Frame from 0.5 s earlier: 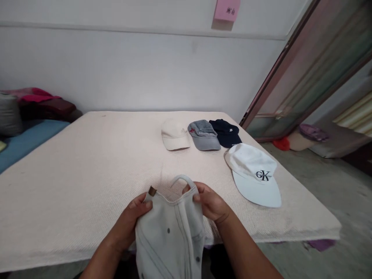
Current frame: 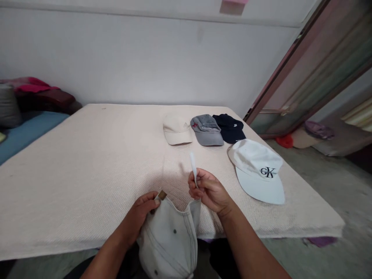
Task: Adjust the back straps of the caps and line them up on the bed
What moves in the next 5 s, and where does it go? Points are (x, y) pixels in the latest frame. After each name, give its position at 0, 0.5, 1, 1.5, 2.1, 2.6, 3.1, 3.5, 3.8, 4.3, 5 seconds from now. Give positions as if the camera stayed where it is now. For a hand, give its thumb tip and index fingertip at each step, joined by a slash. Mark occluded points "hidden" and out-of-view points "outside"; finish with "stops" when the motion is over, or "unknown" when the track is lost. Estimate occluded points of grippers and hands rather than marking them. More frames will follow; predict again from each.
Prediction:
white cap with polo player logo: (169, 236) (166, 240) (167, 245) stops
left hand: (162, 201)/(167, 201) (159, 200)/(161, 204) (164, 205)/(166, 209) (168, 206)/(168, 212) (167, 205)/(166, 213) (168, 208)/(166, 213) (166, 207)/(166, 211) (166, 206)/(168, 210) (166, 205)/(169, 209) stops
right hand: (195, 185)/(194, 180) (179, 189)/(182, 194) (176, 202)/(175, 204) (174, 204)/(175, 208) (172, 205)/(176, 208) (172, 205)/(177, 207) (173, 201)/(176, 205) (172, 204)/(175, 207) (172, 200)/(176, 203) stops

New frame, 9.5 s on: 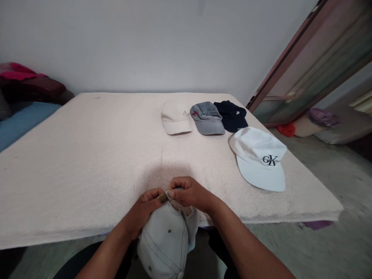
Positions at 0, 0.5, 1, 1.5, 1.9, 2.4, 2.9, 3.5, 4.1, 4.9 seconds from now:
left hand: (166, 197)/(164, 202) (165, 196)/(162, 202) (166, 197)/(164, 202) (166, 198)/(172, 195) (168, 198)/(176, 195) (167, 195)/(175, 199) (166, 195)/(174, 197) (166, 197)/(173, 195) (162, 198)/(164, 197) (164, 203)/(165, 203)
right hand: (168, 194)/(173, 196) (168, 193)/(172, 194) (168, 195)/(170, 194) (169, 195)/(164, 193) (170, 195)/(163, 193) (169, 194)/(162, 193) (168, 195)/(160, 194) (164, 189)/(164, 189) (170, 196)/(174, 201) (170, 198)/(167, 194)

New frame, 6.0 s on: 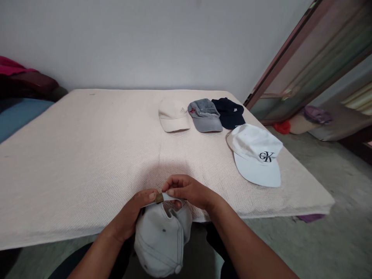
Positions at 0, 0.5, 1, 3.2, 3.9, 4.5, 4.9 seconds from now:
white cap with polo player logo: (162, 234) (164, 230) (157, 201) (209, 170) stops
left hand: (157, 194)/(162, 202) (157, 192)/(160, 195) (128, 161)/(135, 159) (169, 204)/(172, 203) (145, 224)/(149, 219) (162, 209)/(162, 210) (166, 201)/(166, 203)
right hand: (168, 192)/(165, 191) (170, 186)/(167, 185) (187, 190)/(183, 186) (232, 185)/(228, 182) (232, 185)/(227, 182) (233, 188)/(226, 185) (231, 190)/(224, 186)

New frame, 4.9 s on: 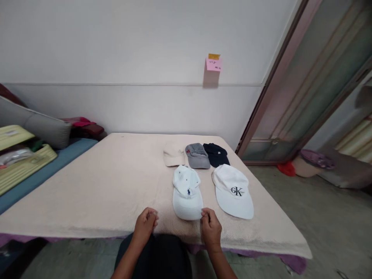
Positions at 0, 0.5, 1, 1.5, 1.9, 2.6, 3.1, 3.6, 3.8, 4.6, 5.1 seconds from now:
white cap with polo player logo: (187, 191) (187, 191) (187, 191) (187, 191) (187, 191) (187, 191) (187, 191) (187, 191) (187, 191) (187, 191) (179, 193)
left hand: (157, 211)/(157, 215) (150, 213)/(150, 217) (135, 214)/(137, 218) (135, 215)/(138, 218) (134, 218)/(137, 220) (127, 214)/(131, 215) (115, 203)/(93, 176) (104, 213)/(75, 179) (104, 214)/(88, 180) (150, 242)/(149, 248) (150, 240)/(149, 245)
right hand: (205, 213)/(202, 211) (203, 212)/(203, 211) (162, 216)/(161, 213) (162, 217)/(161, 214) (160, 221)/(158, 218) (155, 214)/(154, 210) (139, 191)/(156, 163) (135, 201)/(154, 167) (138, 203)/(155, 169) (189, 221)/(192, 220) (185, 213)/(190, 217)

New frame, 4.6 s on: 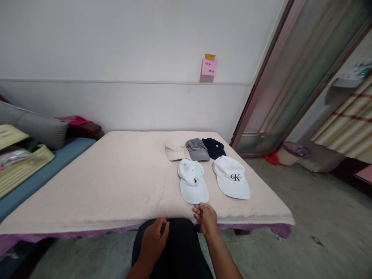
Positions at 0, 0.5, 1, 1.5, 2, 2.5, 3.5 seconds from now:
white cap with polo player logo: (192, 181) (188, 181) (160, 200) (165, 207) hidden hidden (150, 234)
left hand: (169, 223)/(169, 228) (169, 221)/(168, 226) (135, 187)/(145, 180) (156, 196)/(159, 187) (179, 214)/(183, 216) (179, 215)/(182, 222) (162, 212)/(164, 213)
right hand: (199, 204)/(202, 204) (195, 198)/(199, 201) (189, 216)/(185, 211) (187, 205)/(187, 203) (189, 219)/(184, 207) (187, 212)/(181, 210) (176, 207)/(176, 207)

